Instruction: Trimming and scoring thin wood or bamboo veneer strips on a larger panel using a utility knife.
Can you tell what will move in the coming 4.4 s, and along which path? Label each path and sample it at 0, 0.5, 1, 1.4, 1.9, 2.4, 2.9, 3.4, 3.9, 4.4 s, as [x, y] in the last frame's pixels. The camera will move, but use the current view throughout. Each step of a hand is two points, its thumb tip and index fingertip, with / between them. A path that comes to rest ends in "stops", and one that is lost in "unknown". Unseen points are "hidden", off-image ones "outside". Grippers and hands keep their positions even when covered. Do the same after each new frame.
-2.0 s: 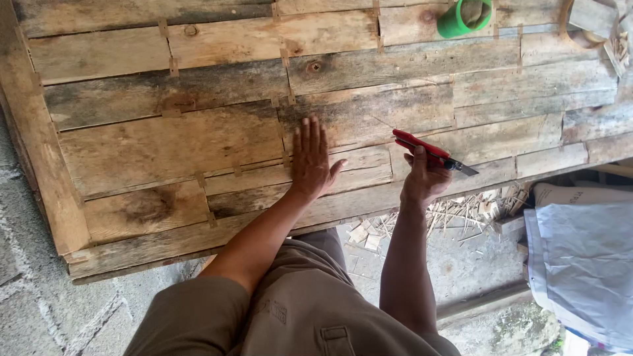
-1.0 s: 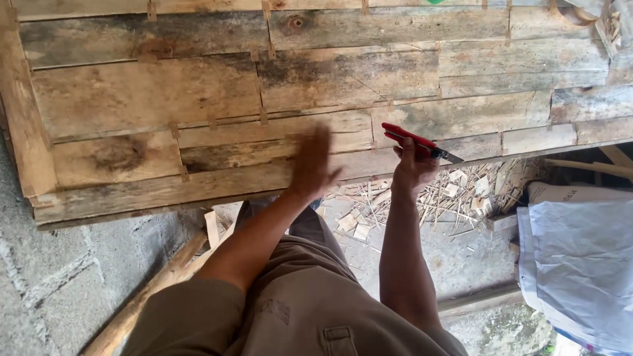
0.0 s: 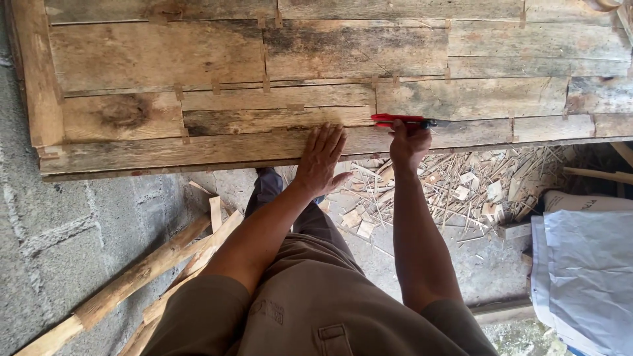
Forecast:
red utility knife: [409, 122] [424, 138] [484, 185] [494, 199] [498, 177] [448, 111] [430, 79] [437, 91] [434, 73] [481, 142]
left hand: [353, 175]/[344, 131] [353, 167]/[339, 128] [400, 149]/[384, 108] [431, 176]/[441, 136] [421, 121]/[408, 84] [409, 194]/[429, 159] [361, 113]/[368, 96] [355, 109]/[359, 105] stops
right hand: [402, 118]/[407, 117] [408, 135]/[417, 132] [474, 179]/[479, 180] [483, 189]/[489, 192] [487, 170]/[494, 172] [439, 107]/[446, 106] [420, 77]/[427, 77] [423, 86]/[427, 86] [420, 71]/[427, 70] [471, 134]/[479, 135]

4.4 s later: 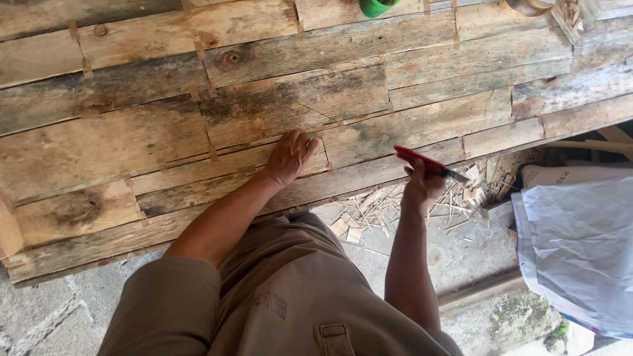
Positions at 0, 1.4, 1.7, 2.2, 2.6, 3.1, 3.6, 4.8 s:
red utility knife: [431, 165] [421, 163] [427, 163] [491, 177] [492, 172] [502, 165] [482, 145] [430, 100]
left hand: [301, 148]/[310, 143] [375, 220]/[391, 191] [380, 211]/[393, 177] [424, 211]/[442, 179] [430, 196]/[444, 165] [439, 182]/[444, 143] [424, 177]/[416, 131] [401, 164]/[401, 126]
right hand: [420, 159]/[429, 158] [410, 160]/[412, 159] [411, 162]/[416, 161] [479, 172]/[486, 172] [480, 168]/[488, 168] [491, 160]/[499, 161] [472, 142]/[479, 140] [416, 100]/[419, 98]

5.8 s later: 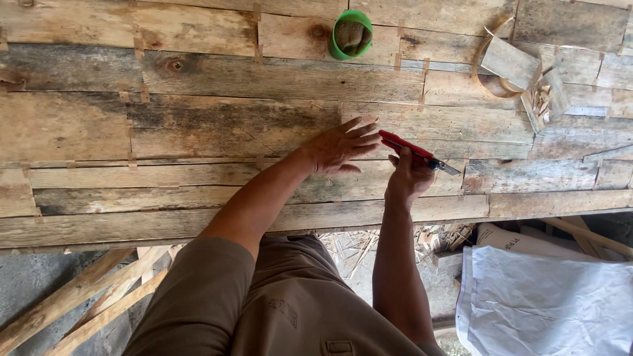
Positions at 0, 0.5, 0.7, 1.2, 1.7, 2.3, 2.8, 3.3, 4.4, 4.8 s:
red utility knife: [418, 152] [407, 120] [380, 107] [377, 104] [380, 107] [426, 148] [417, 154] [443, 153] [460, 185] [433, 183]
left hand: [363, 164]/[374, 120] [368, 194]/[385, 162] [346, 151]/[341, 124] [306, 98]/[307, 98] [304, 91]/[306, 85] [317, 104]/[316, 93] [265, 78]/[272, 74] [362, 150]/[362, 131] [383, 236]/[404, 203] [382, 255]/[403, 220]
right hand: [407, 147]/[413, 145] [398, 116]/[405, 115] [371, 106]/[378, 104] [370, 103]/[379, 103] [373, 106]/[380, 104] [414, 143]/[419, 140] [405, 148]/[410, 147] [430, 147]/[436, 147] [448, 176]/[453, 177] [424, 178]/[429, 177]

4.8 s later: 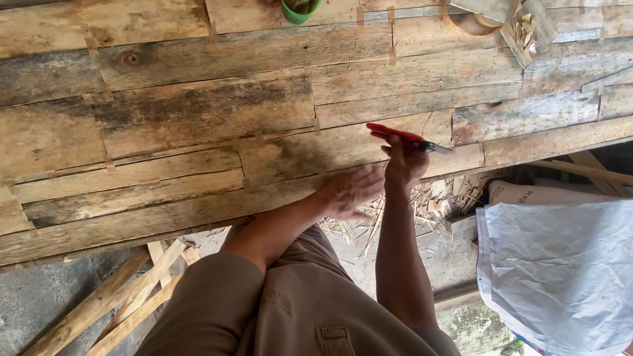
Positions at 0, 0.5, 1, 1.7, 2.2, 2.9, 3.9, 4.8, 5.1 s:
red utility knife: [408, 138] [397, 145] [399, 143] [382, 92] [409, 115] [436, 153] [409, 127] [410, 116] [406, 111]
green plastic cup with sponge: [300, 7] [300, 7] [300, 7] [215, 33] [184, 49] [164, 54] stops
left hand: [369, 221]/[386, 184] [344, 200]/[344, 158] [326, 36]/outside [237, 35]/outside [254, 70]/[198, 26] [375, 94]/[366, 43] [367, 58]/[371, 7] [355, 29]/outside outside
right hand: [398, 135]/[404, 133] [383, 143]/[387, 139] [386, 140]/[393, 137] [369, 91]/[379, 86] [401, 108]/[408, 107] [430, 146]/[440, 148] [404, 120]/[411, 123] [404, 109]/[410, 115] [401, 104]/[407, 110]

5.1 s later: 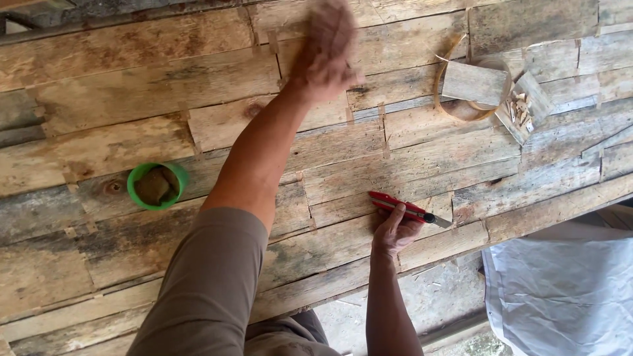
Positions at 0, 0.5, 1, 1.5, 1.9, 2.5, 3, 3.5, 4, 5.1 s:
red utility knife: [408, 210] [403, 207] [404, 210] [402, 213] [397, 215] [445, 262] [470, 282] [473, 276] [473, 243] [427, 178]
left hand: [369, 73]/[346, 8] [392, 85]/[393, 29] [374, 107]/[370, 58] [383, 81]/[385, 41] [341, 80]/[306, 43] [375, 133]/[346, 103] [402, 169]/[380, 139] [411, 213]/[403, 167] [410, 203]/[407, 165] [376, 155]/[378, 149]
right hand: [403, 204]/[410, 205] [397, 204]/[404, 203] [396, 205]/[404, 204] [393, 207]/[401, 206] [387, 212]/[392, 210] [437, 260]/[436, 253] [462, 283]/[457, 269] [463, 272]/[457, 261] [462, 240]/[459, 230] [429, 181]/[426, 177]

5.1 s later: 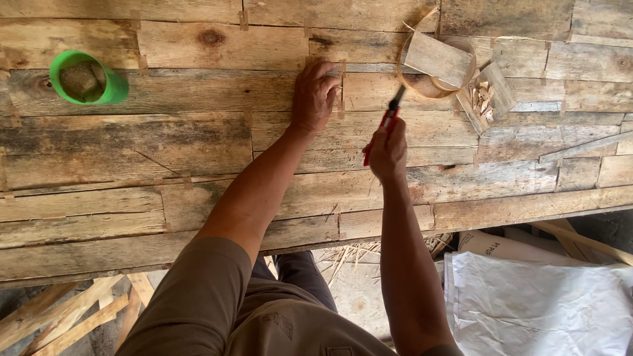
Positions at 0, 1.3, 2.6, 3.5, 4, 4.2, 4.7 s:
red utility knife: [387, 124] [361, 121] [399, 114] [445, 195] [450, 205] [442, 206] [438, 233]
left hand: [338, 89]/[339, 79] [328, 75]/[329, 65] [342, 183]/[322, 131] [322, 167]/[281, 140] [339, 192]/[310, 158] [386, 239]/[380, 195] [378, 273]/[374, 226]
right hand: [388, 126]/[386, 123] [356, 130]/[362, 114] [385, 110]/[396, 106] [432, 190]/[444, 190] [439, 198]/[449, 197] [432, 203]/[445, 200] [430, 229]/[442, 229]

